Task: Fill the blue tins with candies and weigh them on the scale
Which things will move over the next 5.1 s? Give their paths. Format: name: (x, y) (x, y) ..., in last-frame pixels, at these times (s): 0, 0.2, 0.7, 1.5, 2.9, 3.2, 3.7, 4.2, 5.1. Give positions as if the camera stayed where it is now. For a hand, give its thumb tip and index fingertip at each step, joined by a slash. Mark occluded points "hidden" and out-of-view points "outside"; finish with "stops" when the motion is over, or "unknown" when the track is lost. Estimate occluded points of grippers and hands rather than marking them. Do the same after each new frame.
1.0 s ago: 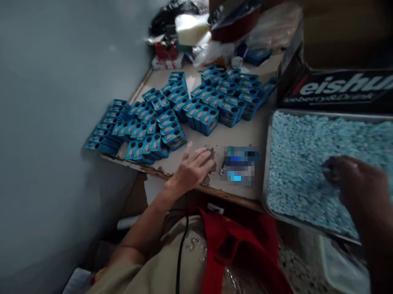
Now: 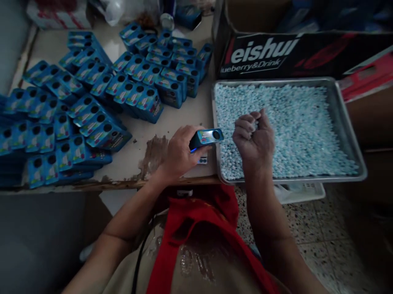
blue candy tin: (207, 138) (223, 135) (225, 133) (192, 142) stops
left hand: (208, 145)/(204, 132) (224, 142)/(221, 127) (227, 140)/(224, 126) (187, 150)/(179, 127) (203, 137)/(207, 136) (190, 132)/(189, 130) (160, 130)/(157, 130) (165, 138)/(159, 136) (169, 143)/(164, 140)
right hand: (267, 99)/(255, 122) (289, 81)/(258, 112) (265, 87)/(244, 106) (244, 132)/(250, 137) (214, 136)/(220, 137) (197, 138)/(201, 139) (241, 109)/(242, 121) (209, 141)/(205, 144) (202, 141)/(202, 139)

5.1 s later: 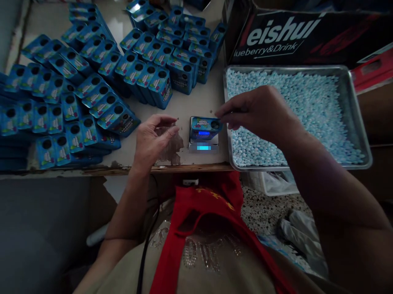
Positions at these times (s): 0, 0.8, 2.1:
blue candy tin: (205, 127) (205, 127) outside
left hand: (181, 126)/(176, 123) (191, 133)/(188, 115) outside
right hand: (217, 122)/(218, 119) (240, 126)/(243, 131) (136, 129)/(126, 123)

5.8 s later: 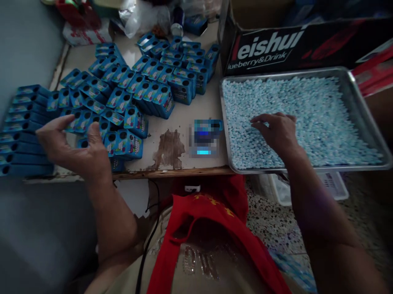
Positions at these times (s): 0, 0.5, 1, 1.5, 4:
blue candy tin: (208, 128) (208, 128) (208, 128) (208, 128) (30, 43)
left hand: (106, 124)/(81, 118) (161, 132)/(155, 125) (163, 136)/(160, 126) (174, 134)/(173, 125) (48, 62)/(28, 33)
right hand: (255, 124)/(251, 125) (228, 123)/(224, 122) (220, 118)/(209, 118) (246, 140)/(240, 137) unknown

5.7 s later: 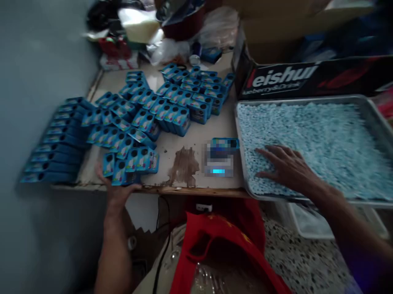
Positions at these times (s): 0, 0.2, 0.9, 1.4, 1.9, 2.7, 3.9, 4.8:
blue candy tin: (153, 161) (151, 164) (174, 146) stops
bunch of blue candy tins: (127, 163) (126, 165) (150, 150) stops
left hand: (137, 179)/(91, 153) (148, 177)/(101, 157) (173, 158)/(129, 148) (163, 166)/(135, 155) (172, 167)/(169, 156) (177, 167)/(177, 159) (202, 160)/(206, 156) (197, 151)/(199, 147)
right hand: (259, 166)/(255, 150) (253, 163)/(250, 156) (276, 138)/(276, 143) (262, 138)/(271, 142) (235, 142)/(229, 143) (261, 128)/(262, 128) (246, 144)/(246, 143) (265, 126)/(265, 124)

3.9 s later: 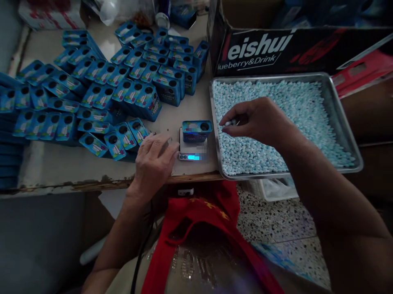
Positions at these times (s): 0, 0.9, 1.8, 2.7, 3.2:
left hand: (174, 149)/(178, 145) (167, 141)/(168, 135) (199, 124)/(200, 123) (174, 133)/(172, 131) (188, 137)/(185, 120)
right hand: (219, 129)/(219, 128) (238, 110)/(238, 106) (220, 124)/(221, 124) (224, 116)/(235, 118) (223, 139)/(226, 140)

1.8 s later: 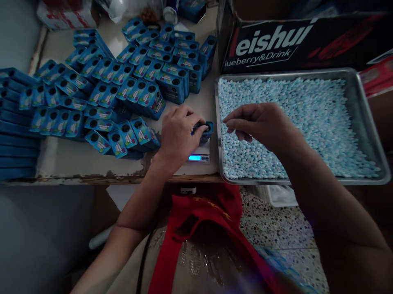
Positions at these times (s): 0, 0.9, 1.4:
left hand: (200, 124)/(201, 124) (174, 134)/(172, 131) (188, 138)/(185, 120)
right hand: (221, 125)/(223, 126) (226, 117)/(238, 120) (226, 141)/(229, 142)

